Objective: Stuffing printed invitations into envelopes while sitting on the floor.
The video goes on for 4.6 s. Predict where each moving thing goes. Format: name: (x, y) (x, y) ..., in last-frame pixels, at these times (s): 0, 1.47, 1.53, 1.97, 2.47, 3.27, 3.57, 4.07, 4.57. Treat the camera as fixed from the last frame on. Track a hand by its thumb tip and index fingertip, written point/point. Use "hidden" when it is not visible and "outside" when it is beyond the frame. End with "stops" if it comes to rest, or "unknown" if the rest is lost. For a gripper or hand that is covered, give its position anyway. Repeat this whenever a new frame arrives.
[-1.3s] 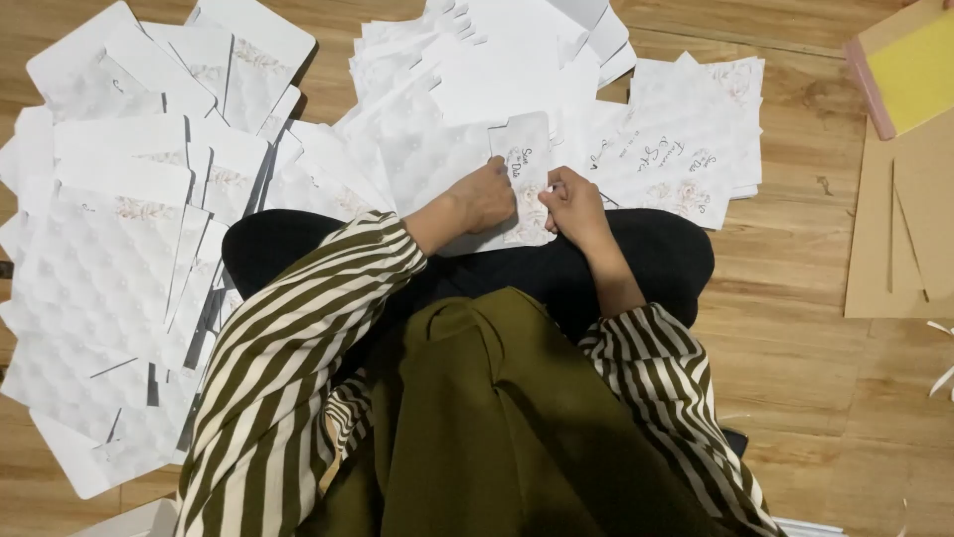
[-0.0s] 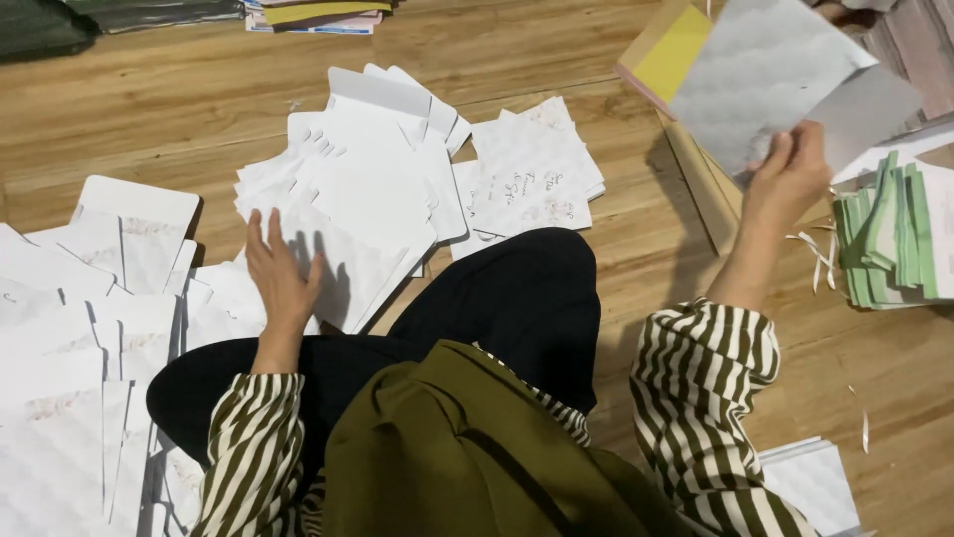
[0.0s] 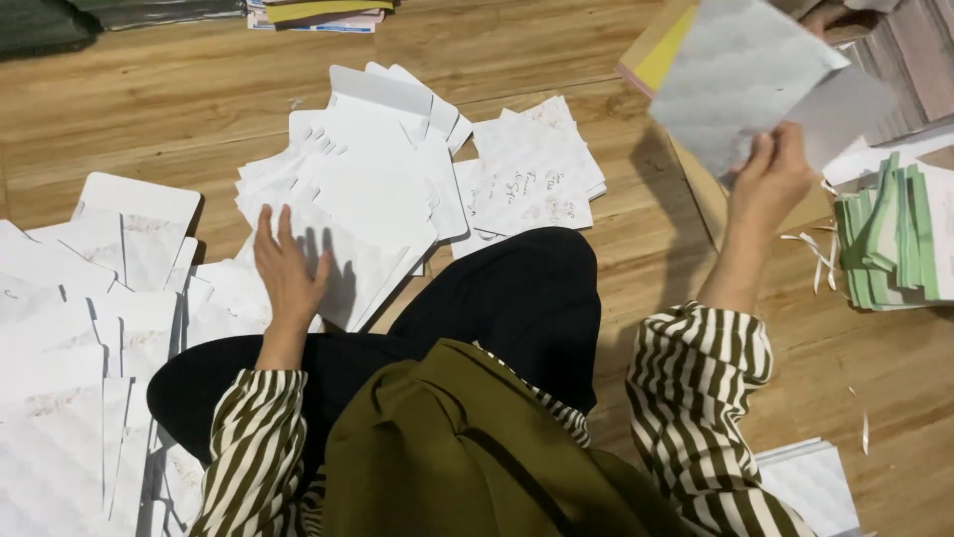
white embossed envelope: (760, 87) (36, 407) outside stops
right hand: (765, 142)/(760, 139) (448, 227)/(439, 203) (451, 229)/(441, 204) (460, 241)/(451, 220) (605, 162)/(658, 147) (440, 198)/(434, 156) (407, 266)/(393, 233) (402, 259)/(398, 229) (404, 254)/(402, 224)

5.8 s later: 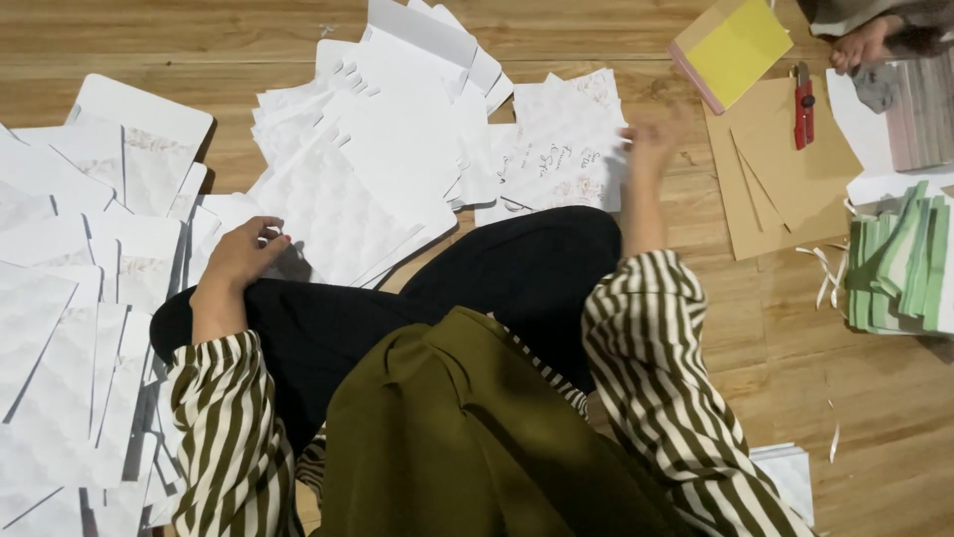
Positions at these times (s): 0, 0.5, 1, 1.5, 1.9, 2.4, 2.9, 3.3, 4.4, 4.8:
printed floral invitation card: (566, 160) (566, 160) (566, 160) (566, 160) (566, 160) (550, 169) (521, 142) (430, 146) (432, 178) (426, 179)
white embossed envelope: (346, 209) (346, 209) (346, 209) (346, 209) (346, 209) (346, 209) (346, 209) (346, 209) (345, 243) (336, 238)
left hand: (286, 241)/(275, 226) (280, 247)/(263, 228) (280, 234)/(252, 214) (269, 239)/(240, 211) (269, 237)/(244, 213) (268, 238)/(244, 212) (394, 201)/(353, 136) (390, 186)/(391, 168) (352, 257)/(370, 221) (351, 258)/(361, 225)
right hand: (641, 111)/(643, 111) (423, 200)/(433, 169) (491, 168)/(501, 141) (550, 191)/(587, 126) (522, 208)/(529, 155) (550, 189)/(576, 131) (582, 96)/(558, 74) (494, 151)/(491, 129) (481, 192)/(482, 185) (476, 192)/(481, 182)

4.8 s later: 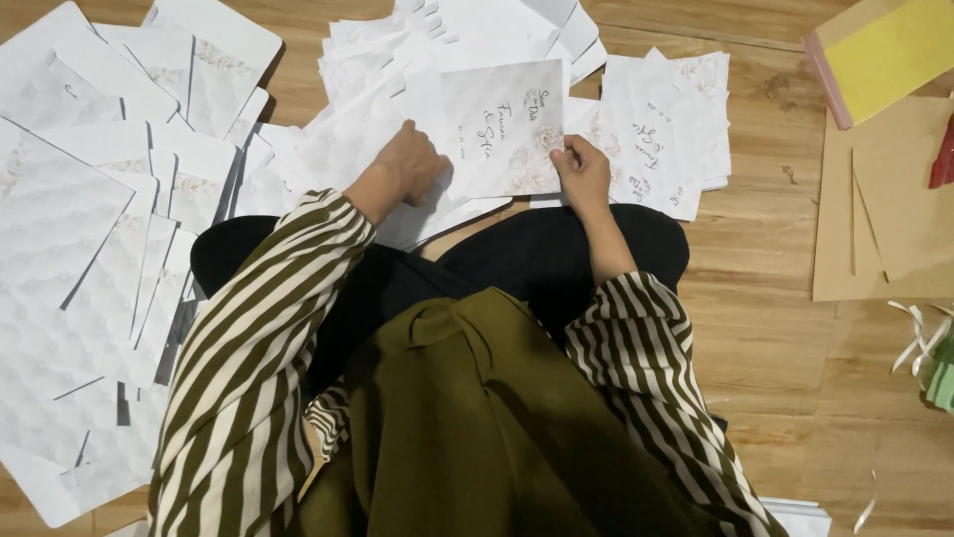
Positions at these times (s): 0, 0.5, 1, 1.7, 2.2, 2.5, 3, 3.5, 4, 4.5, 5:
printed floral invitation card: (504, 130) (492, 149) (497, 165) hidden hidden hidden hidden hidden hidden hidden hidden
white embossed envelope: (402, 172) (412, 169) (426, 174) (467, 170) (219, 193) (61, 208) stops
printed floral invitation card: (650, 142) (650, 142) (650, 142) (650, 142) (650, 142) (611, 108) (634, 108) (572, 38) (883, 139) (703, 96) (491, 128)
white embossed envelope: hidden hidden hidden hidden (390, 137) (390, 137) (390, 137) (390, 137) (390, 137) (390, 137) (399, 165)
left hand: (411, 197)/(428, 165) (437, 187)/(443, 183) (464, 194)/(465, 195) (414, 155)/(404, 149) unknown
right hand: (553, 155)/(561, 146) (537, 166)/(538, 151) (523, 179)/(522, 178) (530, 173)/(526, 166) (628, 166)/(689, 124) (634, 179)/(687, 122) (673, 155)/(697, 134) (618, 52)/(676, 10) (844, 202)/(845, 194) (704, 163)/(726, 156) (556, 170)/(571, 156)

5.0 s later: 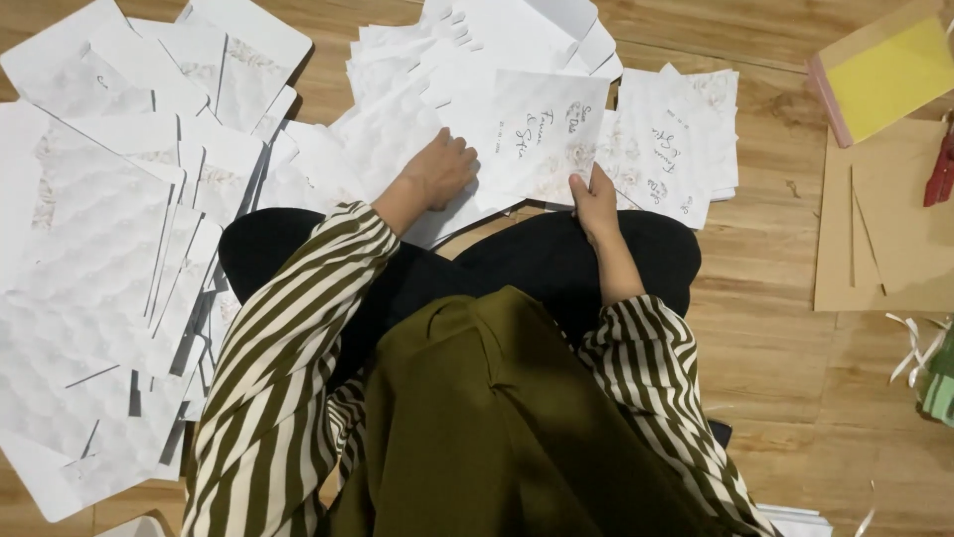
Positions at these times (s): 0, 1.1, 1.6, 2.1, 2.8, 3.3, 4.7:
white embossed envelope: (425, 172) (465, 167) (439, 127) (90, 211) stops
printed floral invitation card: (663, 152) (663, 152) (663, 152) (663, 152) (656, 138) (526, 148) (823, 126)
left hand: (437, 198)/(461, 171) (498, 191)/(501, 193) (387, 129)/(378, 106) (30, 152)/(36, 185) (358, 127)/(347, 77) (485, 151)/(484, 124) (493, 184)/(505, 133)
right hand: (571, 179)/(585, 166) (518, 199)/(511, 205) (539, 163)/(541, 139) (646, 183)/(709, 121) (705, 144)/(720, 126) (551, 96)/(611, 35) (861, 177)/(867, 164)

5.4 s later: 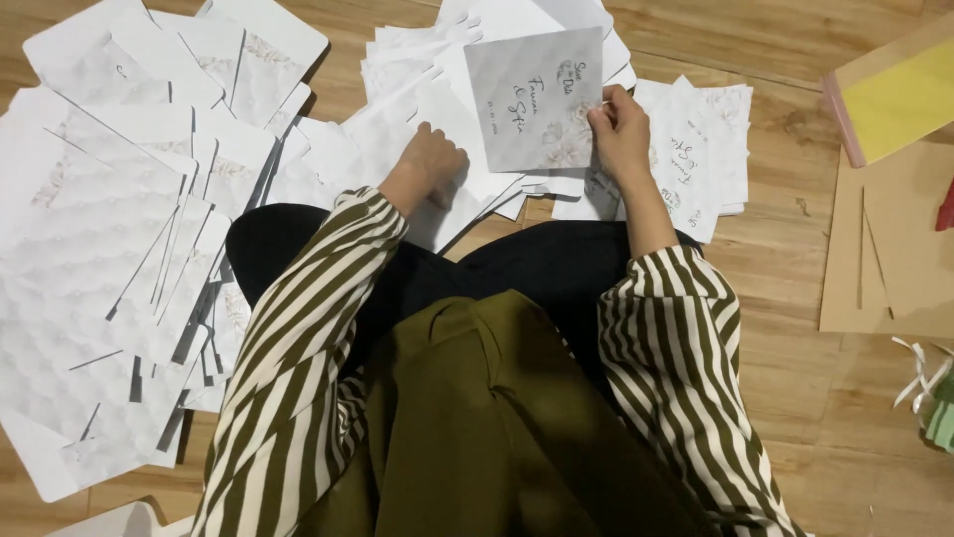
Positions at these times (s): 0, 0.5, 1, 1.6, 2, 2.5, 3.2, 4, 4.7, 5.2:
printed floral invitation card: (537, 101) (574, 108) (544, 153) (527, 164) hidden hidden hidden hidden hidden hidden
white embossed envelope: (425, 167) (436, 175) (436, 178) (445, 180) (484, 179) (482, 116) (152, 192) stops
printed floral invitation card: (678, 167) (678, 167) (678, 167) (678, 167) (678, 167) (678, 167) (678, 167) (665, 155) (636, 115) (487, 178)
left hand: (441, 208)/(444, 168) (466, 192)/(461, 197) (476, 202)/(478, 205) (493, 195)/(496, 199) (513, 206)/(512, 212) (420, 112)/(412, 82) (203, 148)/(145, 121) (369, 161)/(362, 132) (370, 110)/(399, 124) (445, 165)/(434, 153)
right hand: (595, 117)/(595, 104) (634, 120)/(632, 109) (601, 145)/(598, 139) (576, 167)/(576, 160) (537, 196)/(535, 198) (593, 157)/(596, 139) (649, 188)/(719, 185) (607, 198)/(667, 142) (651, 149)/(626, 128) (551, 180)/(543, 164)

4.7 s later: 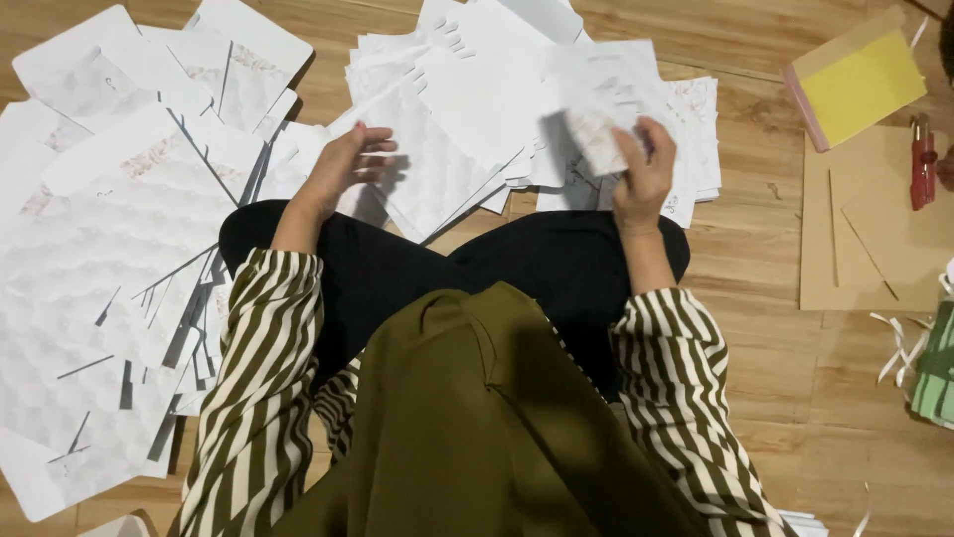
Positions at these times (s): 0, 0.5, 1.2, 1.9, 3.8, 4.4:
printed floral invitation card: (608, 107) (494, 172) (696, 94) (551, 124) hidden hidden
white embossed envelope: (425, 161) (425, 161) (425, 161) (456, 196) (73, 265) (91, 272)
left hand: (358, 119)/(387, 132) (434, 171)/(423, 160) (506, 188)/(513, 178) (472, 199)/(471, 199) (32, 206)/outside (394, 186)/(433, 132)
right hand: (635, 148)/(610, 127) (540, 182)/(531, 166) (731, 124)/(735, 108) (599, 124)/(596, 113) (642, 190)/(689, 133) (649, 193)/(704, 134)

